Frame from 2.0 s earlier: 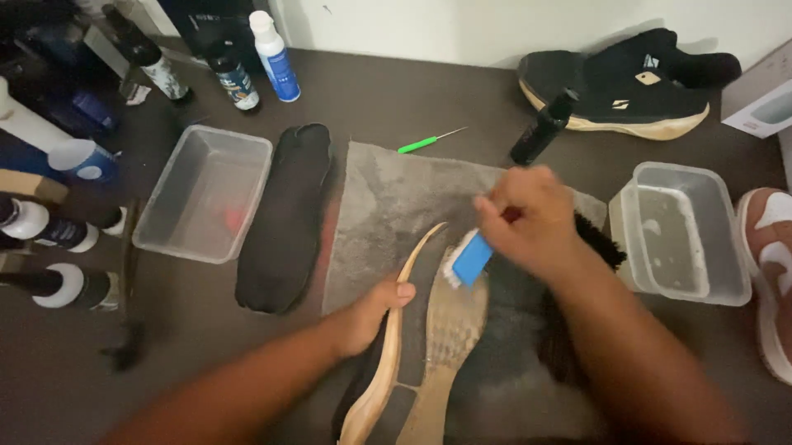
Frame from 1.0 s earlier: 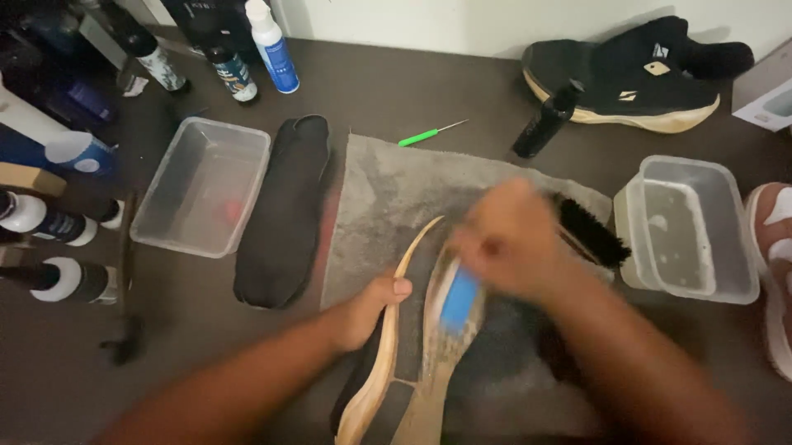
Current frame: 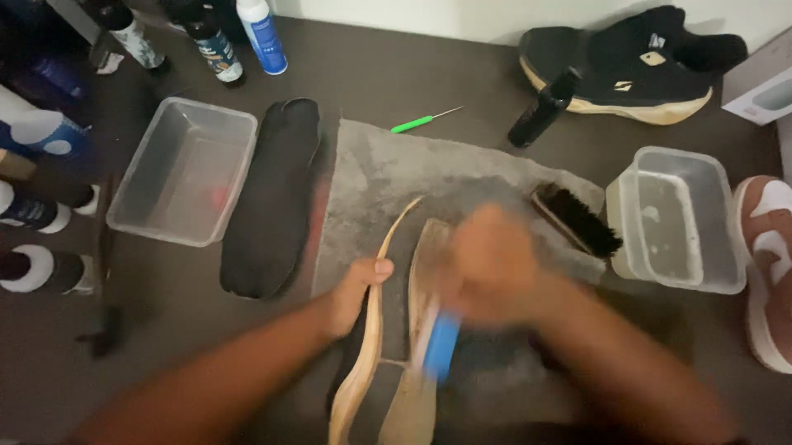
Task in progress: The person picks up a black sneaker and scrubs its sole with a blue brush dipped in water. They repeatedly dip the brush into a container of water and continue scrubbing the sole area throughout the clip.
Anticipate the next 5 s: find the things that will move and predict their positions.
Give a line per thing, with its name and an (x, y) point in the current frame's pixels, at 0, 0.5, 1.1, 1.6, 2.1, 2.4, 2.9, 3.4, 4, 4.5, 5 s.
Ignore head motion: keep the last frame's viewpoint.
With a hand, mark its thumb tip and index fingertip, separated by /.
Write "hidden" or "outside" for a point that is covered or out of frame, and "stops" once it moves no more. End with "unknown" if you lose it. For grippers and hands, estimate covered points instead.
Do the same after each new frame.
blue scrub brush with red handle: (441, 334) (454, 297) (471, 272) (434, 361) (468, 283) (440, 337) (475, 251) (424, 365) (464, 252) (432, 321) (476, 255)
left hand: (423, 256)/(407, 287) (391, 248)/(383, 273) (397, 242)/(392, 271) (389, 233)/(381, 264) (379, 258)/(385, 279) (397, 257)/(394, 280) (416, 257)/(400, 280) (406, 267)/(389, 287) (407, 271)/(406, 278) (412, 272)/(406, 284) (398, 250)/(394, 274)
right hand: (436, 279)/(462, 295) (410, 329)/(433, 332) (464, 237)/(487, 252) (437, 287)/(464, 297) (460, 251)/(474, 260) (438, 287)/(458, 294) (472, 211)/(505, 234) (432, 258)/(463, 283) (474, 208)/(496, 235) (434, 248)/(468, 271) (481, 201)/(491, 232)

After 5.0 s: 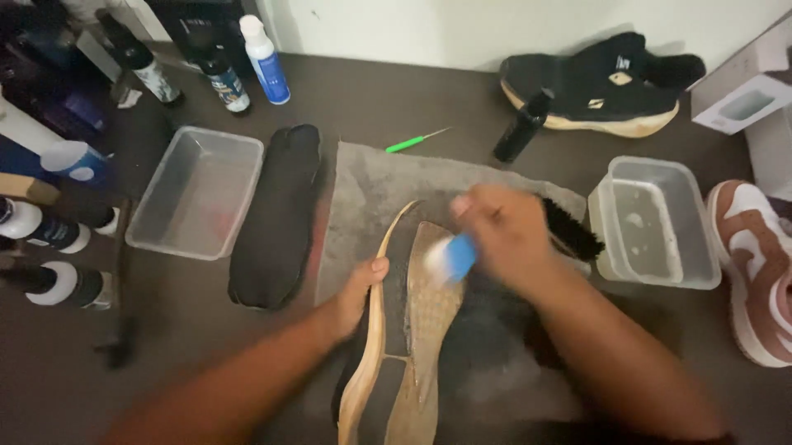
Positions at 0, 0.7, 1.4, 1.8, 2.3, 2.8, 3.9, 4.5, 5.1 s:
black sneaker with tan and grey sole: (398, 331) (401, 328) (396, 324) (389, 321) (374, 310) (352, 308) stops
blue scrub brush with red handle: (460, 251) (577, 172) (724, 174) (693, 198) (660, 219) (657, 225) (658, 223) (669, 217) (743, 185)
left hand: (392, 257)/(390, 280) (401, 241)/(404, 270) (377, 260)/(386, 265) (362, 262)/(374, 259) (340, 264)/(352, 273) (310, 270)/(308, 284) (311, 267)/(304, 287) (311, 270)/(308, 287) (310, 270)/(309, 283)
right hand: (461, 202)/(473, 230) (627, 161)/(524, 174) (720, 203)/(750, 163) (712, 224)/(710, 203) (680, 237)/(685, 219) (675, 244)/(676, 232) (672, 238)/(674, 231) (688, 233)/(687, 226) (763, 224)/(752, 207)

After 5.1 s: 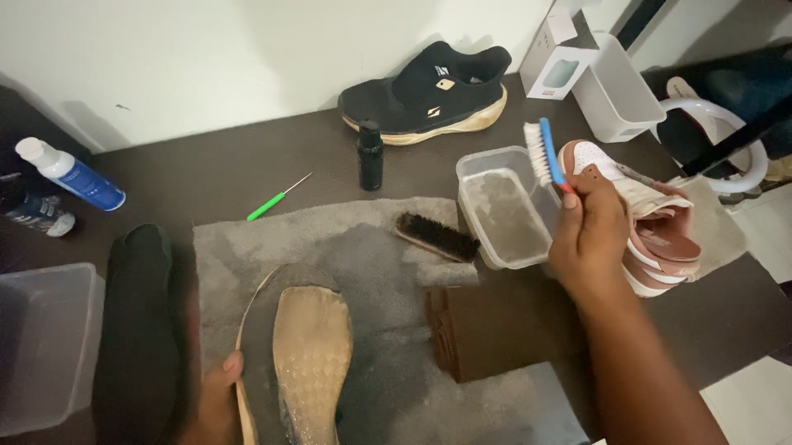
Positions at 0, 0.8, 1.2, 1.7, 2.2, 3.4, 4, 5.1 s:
blue scrub brush with red handle: (548, 164) (565, 175) (565, 175) (561, 177) (559, 176) (553, 175) (536, 175) (537, 177)
left hand: (236, 359)/(242, 372) (236, 362)/(235, 367) (241, 355)/(244, 353) (237, 356)/(242, 371) (237, 364)/(234, 377) (239, 358)/(242, 380) (237, 359)/(238, 379) (228, 350)/(233, 352)
right hand: (572, 195)/(565, 179) (579, 207)/(574, 186) (575, 210)/(572, 189) (576, 208)/(572, 189) (577, 209)/(578, 181) (568, 210)/(578, 172) stops

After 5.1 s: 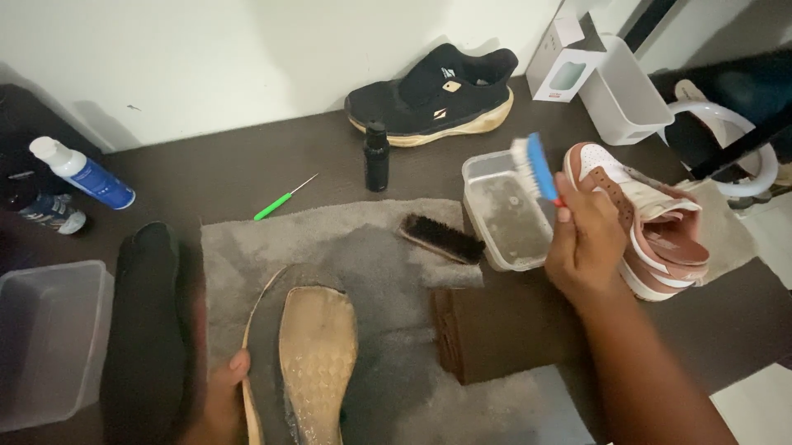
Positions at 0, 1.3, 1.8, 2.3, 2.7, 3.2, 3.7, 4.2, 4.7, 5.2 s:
left hand: (232, 349)/(237, 350) (239, 363)/(250, 357) (239, 357)/(247, 369) (242, 364)/(242, 375) (238, 360)/(242, 378) (241, 358)/(247, 374) (237, 357)/(243, 373) (240, 355)/(255, 344) (237, 363)/(238, 376) (239, 356)/(243, 348)
right hand: (568, 211)/(560, 180) (570, 212)/(587, 174) (567, 211)/(574, 174) (570, 210)/(582, 174) (567, 213)/(584, 176) (567, 212)/(560, 181) (568, 211)/(568, 176) (572, 212)/(574, 175) (569, 212)/(570, 181) (571, 211)/(568, 180)

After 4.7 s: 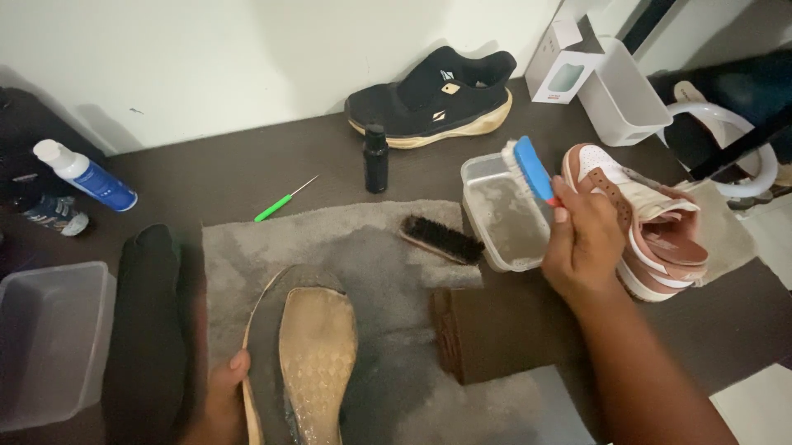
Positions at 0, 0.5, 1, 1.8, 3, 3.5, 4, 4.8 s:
black sneaker with tan and grey sole: (301, 379) (301, 379) (300, 379) (299, 378) (324, 385) (304, 406) (300, 407) (326, 404)
blue scrub brush with red handle: (535, 179) (551, 172) (533, 176) (528, 179) (530, 197) (333, 364) (335, 355) (334, 318)
left hand: (239, 364)/(240, 378) (240, 357)/(244, 350) (238, 362)/(243, 375) (241, 352)/(248, 357) (271, 366)/(289, 341) (283, 321)/(290, 352) (296, 331)/(302, 347) (302, 353)/(317, 352)
right hand: (568, 211)/(569, 180) (569, 210)/(566, 179) (567, 210)/(563, 184) (564, 209)/(562, 179) (551, 235)/(564, 195) (308, 315)/(356, 317) (304, 310)/(335, 311) (314, 276)/(342, 286)

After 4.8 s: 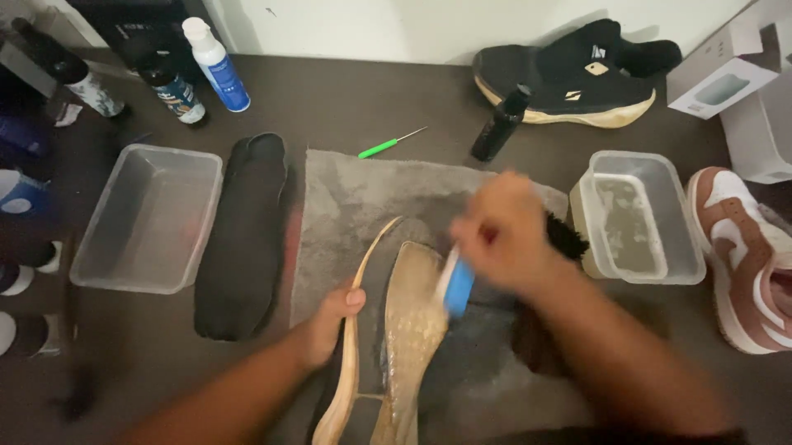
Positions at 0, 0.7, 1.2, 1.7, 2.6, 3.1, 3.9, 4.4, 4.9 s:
blue scrub brush with red handle: (460, 274) (443, 344) (469, 254) (435, 381) (433, 374) (464, 265) (427, 383) (457, 291) (440, 341)
left hand: (364, 296)/(374, 299) (359, 302)/(364, 311) (359, 304)/(381, 306) (353, 309)/(354, 311) (354, 305)/(354, 309) (387, 292)/(387, 294) (374, 307)/(371, 308) (357, 303)/(355, 304) (357, 305)/(365, 287)
right hand: (452, 227)/(474, 244) (441, 271)/(457, 280) (459, 219)/(473, 240) (427, 301)/(444, 308) (432, 279)/(458, 299) (454, 238)/(475, 254) (414, 307)/(441, 313) (442, 244)/(473, 262) (430, 289)/(449, 297)

